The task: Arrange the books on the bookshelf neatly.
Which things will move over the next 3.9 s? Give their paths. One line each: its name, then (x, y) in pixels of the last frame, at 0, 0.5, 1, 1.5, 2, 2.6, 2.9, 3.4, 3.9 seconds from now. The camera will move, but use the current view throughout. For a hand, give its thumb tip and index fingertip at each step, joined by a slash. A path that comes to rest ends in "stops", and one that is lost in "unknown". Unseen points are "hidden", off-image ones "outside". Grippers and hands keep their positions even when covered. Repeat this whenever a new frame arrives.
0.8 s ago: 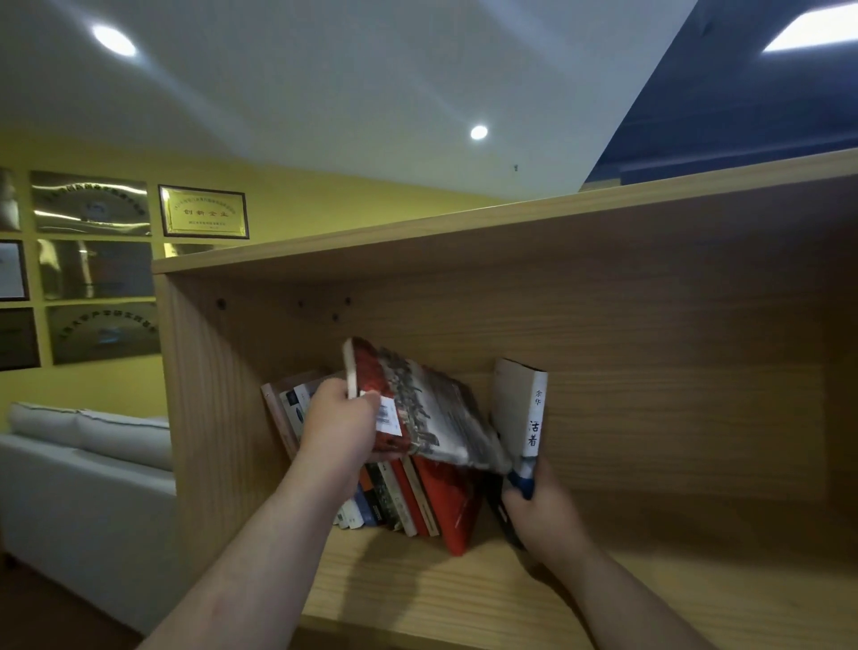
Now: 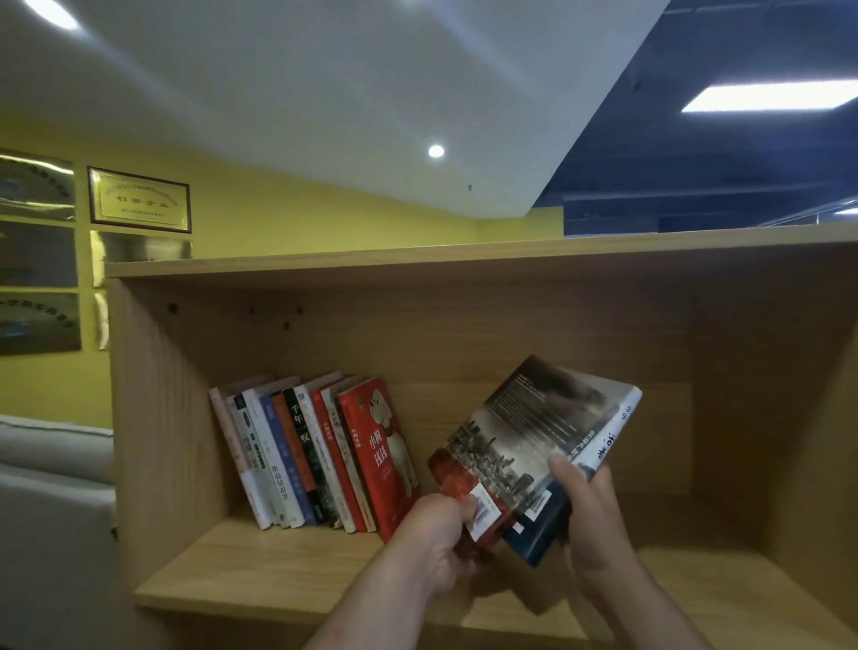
gray and red cityscape book: (516, 442) (453, 453) (382, 450) (384, 449) (371, 445) stops
white and blue book: (590, 453) (480, 433) (397, 444) (398, 446) (385, 444) stops
row of assorted books: (322, 453) (322, 453) (277, 455) (268, 455) (273, 452) (279, 448) (277, 450) (264, 450) (259, 450)
left hand: (480, 509)/(485, 508) (318, 488)/(329, 497) (275, 477)/(264, 459) (282, 464)/(265, 444) (262, 466)/(252, 449) (302, 483)/(258, 469) (301, 475)/(243, 434) (324, 492)/(254, 426) (296, 509)/(273, 463)
right hand: (535, 465)/(553, 449) (453, 468)/(464, 456) (370, 489)/(393, 460) (375, 510)/(382, 481) (354, 498)/(383, 465) (357, 505)/(375, 456) (353, 509)/(377, 451) (367, 506)/(380, 450) (362, 508)/(372, 450)

